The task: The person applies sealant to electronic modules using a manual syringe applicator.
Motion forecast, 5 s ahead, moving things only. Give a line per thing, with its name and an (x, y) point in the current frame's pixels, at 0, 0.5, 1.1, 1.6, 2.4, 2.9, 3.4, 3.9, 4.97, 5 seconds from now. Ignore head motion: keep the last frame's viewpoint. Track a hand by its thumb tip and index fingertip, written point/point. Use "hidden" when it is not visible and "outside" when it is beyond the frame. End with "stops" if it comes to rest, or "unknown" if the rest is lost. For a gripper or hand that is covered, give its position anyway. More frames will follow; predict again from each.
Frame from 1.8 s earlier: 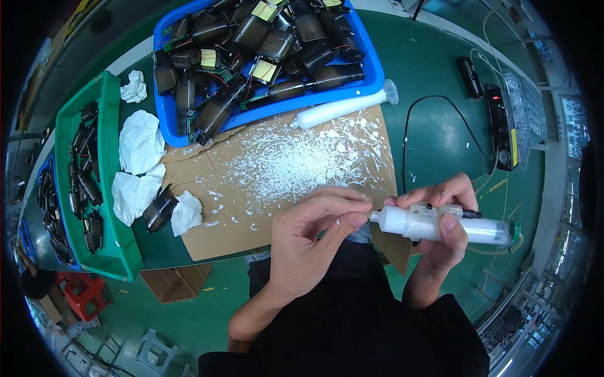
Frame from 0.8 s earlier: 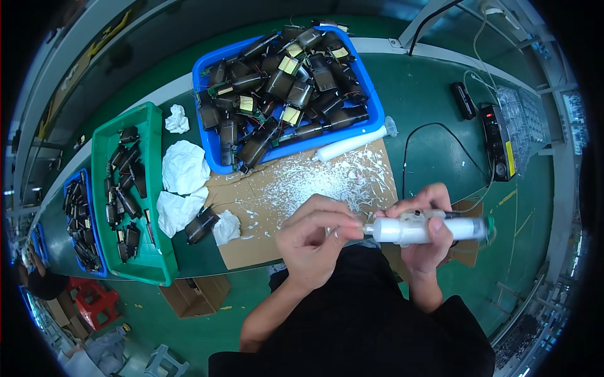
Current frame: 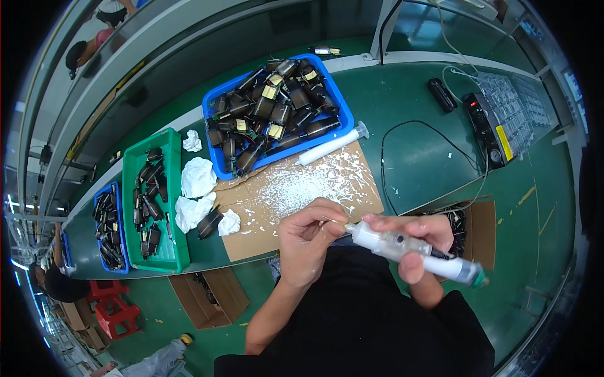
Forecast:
white sealant syringe applicator with hose: (413, 252) (429, 259) (429, 170) (446, 186) (393, 170) (346, 195) (318, 196) (320, 208) stops
dark electronic module with yellow tape: (326, 51) (326, 51) (326, 51) (358, 53) (255, 152) (287, 179) (290, 187) (290, 190) stops
left hand: (346, 227)/(342, 221) (350, 240)/(350, 233) (377, 147)/(380, 143) (351, 51)/(357, 37) (265, 145)/(265, 122) (253, 183)/(294, 161) (259, 202)/(303, 166) (267, 211)/(305, 169) stops
right hand: (409, 259)/(410, 221) (420, 267)/(407, 228) (428, 161)/(415, 149) (418, 163)/(421, 160) (357, 161)/(369, 154) (320, 197)/(361, 161) (287, 203)/(315, 171) (293, 209)/(308, 180) stops

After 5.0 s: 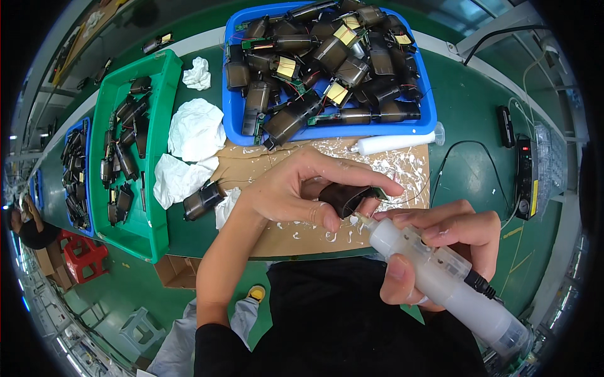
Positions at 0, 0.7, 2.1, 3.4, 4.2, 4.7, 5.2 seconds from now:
white sealant syringe applicator with hose: (445, 283) (453, 283) (474, 239) (455, 270) (443, 282) stops
dark electronic module with yellow tape: (158, 43) (158, 43) outside (349, 188) (342, 195) stops
left hand: (336, 251)/(391, 186) (343, 249)/(393, 189) (193, 12)/(185, 2) (324, 245)/(386, 176) (321, 259)/(386, 194) (327, 255)/(386, 193) (326, 256)/(387, 194)
right hand: (384, 258)/(434, 231) (390, 260)/(441, 228) (434, 213)/(461, 195) (386, 252)/(438, 214) (374, 262)/(434, 230) (379, 258)/(434, 228) (377, 259)/(428, 227)

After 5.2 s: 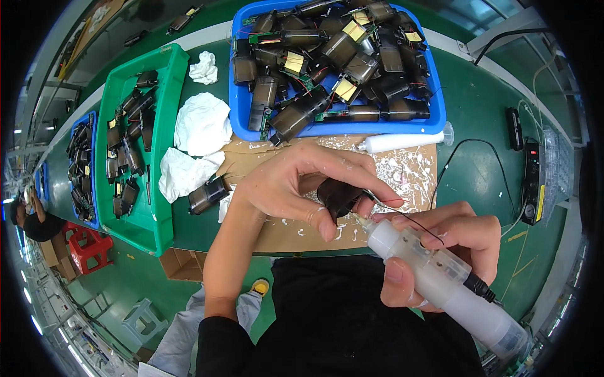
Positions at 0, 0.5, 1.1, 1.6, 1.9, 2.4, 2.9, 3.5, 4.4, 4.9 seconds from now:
white sealant syringe applicator with hose: (445, 286) (453, 293) (465, 281) (473, 283) (492, 287) (499, 294) (476, 288) (457, 279) (444, 285) (449, 285)
dark electronic module with yellow tape: (340, 196) (317, 182) hidden hidden hidden hidden hidden hidden hidden hidden
dark electronic module with yellow tape: (263, 97) (263, 97) (257, 87) (245, 67) (350, 149) (342, 133) (357, 180) (350, 193) (342, 197) (343, 199)
left hand: (326, 257)/(390, 195) (322, 237)/(363, 161) (266, 102)/(249, 77) (212, 79)/(232, 45) (342, 154)/(358, 97) (355, 166)/(368, 106) (337, 203)/(381, 151) (337, 232)/(376, 186) (331, 244)/(381, 192) (333, 242)/(378, 199)
right hand: (377, 261)/(430, 231) (398, 286)/(457, 247) (415, 262)/(453, 230) (425, 258)/(465, 228) (462, 271)/(496, 235) (460, 284)/(515, 257) (407, 278)/(476, 237) (388, 256)/(440, 224) (380, 259)/(434, 232) (385, 260)/(434, 229)

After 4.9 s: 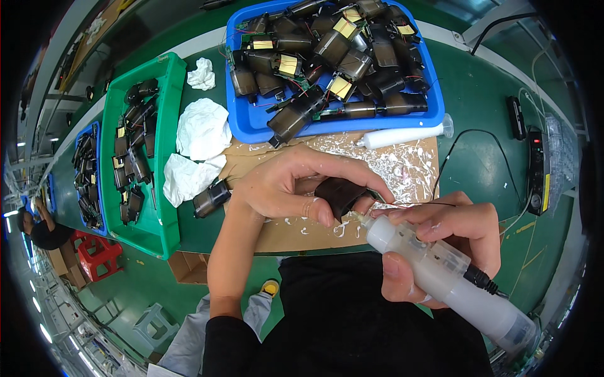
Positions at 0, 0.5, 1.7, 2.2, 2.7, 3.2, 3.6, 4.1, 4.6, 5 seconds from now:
white sealant syringe applicator with hose: (448, 281) (450, 281) (453, 243) (500, 224) (480, 276) (459, 269) (453, 277) (450, 286) stops
dark electronic module with yellow tape: hidden hidden outside outside (355, 170) (344, 184) (339, 187) (340, 190) stops
left hand: (330, 239)/(376, 195) (334, 239)/(378, 194) outside outside (311, 170)/(369, 143) (327, 213)/(374, 159) (321, 226)/(373, 169) (320, 237)/(379, 178) (318, 232)/(377, 183) (321, 229)/(377, 184)
right hand: (383, 256)/(431, 223) (386, 255)/(431, 224) (408, 224)/(430, 197) (450, 208)/(484, 175) (404, 283)/(476, 213) (379, 267)/(450, 209) (371, 264)/(440, 217) (372, 266)/(438, 227) (371, 270)/(439, 228) (376, 273)/(435, 230)

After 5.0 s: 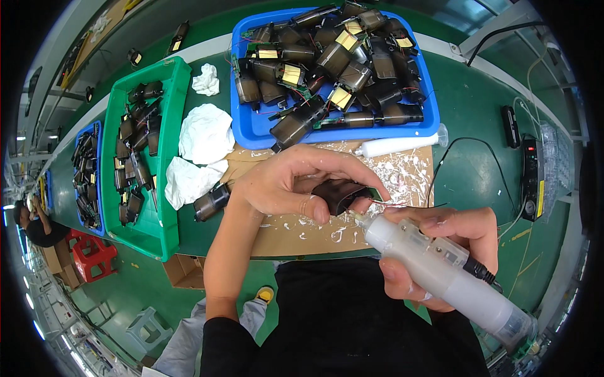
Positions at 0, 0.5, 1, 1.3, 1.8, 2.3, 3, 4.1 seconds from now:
white sealant syringe applicator with hose: (447, 279) (445, 275) (463, 237) (471, 229) (484, 220) (483, 256) (468, 258) (463, 261)
dark electronic module with yellow tape: outside outside outside outside outside (354, 169) (353, 185) (347, 192)
left hand: (323, 230)/(374, 189) (323, 229)/(373, 190) (156, 129)/(144, 83) outside outside (331, 176)/(376, 155) (337, 220)/(387, 169) (334, 227)/(385, 180)
right hand: (374, 273)/(429, 229) (374, 263)/(436, 222) (407, 232)/(442, 198) (429, 215)/(453, 191) (444, 202)/(469, 181) (420, 262)/(472, 199) (395, 260)/(449, 201) (392, 258)/(441, 206)

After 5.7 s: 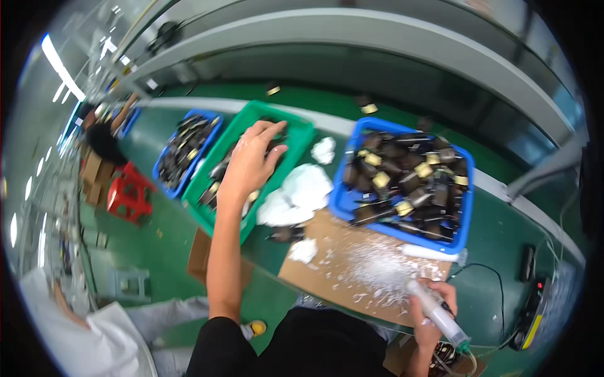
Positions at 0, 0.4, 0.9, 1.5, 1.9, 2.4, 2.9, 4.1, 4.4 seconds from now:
white sealant syringe applicator with hose: (437, 314) (453, 311) (460, 322) (457, 342) (458, 332) (454, 332) (433, 320) (423, 322) (422, 319)
dark electronic module with yellow tape: (425, 123) (415, 135) (402, 150) (395, 210) (399, 212) (391, 222) (388, 259) (382, 260) (381, 260)
left hand: (289, 149)/(290, 127) (443, 130)/(434, 113) (390, 156)/(405, 134) (387, 212)/(409, 184) (391, 210)/(413, 193) (377, 204)/(416, 207) (375, 262)/(407, 257) (365, 281)/(405, 266) (367, 279)/(405, 264)
right hand: (414, 299)/(434, 288) (425, 290)/(447, 279) (436, 300)/(461, 290) (438, 325)/(474, 311) (438, 319)/(472, 305) (430, 320)/(470, 306) (394, 312)/(439, 294) (385, 306)/(428, 286) (385, 306)/(427, 286)

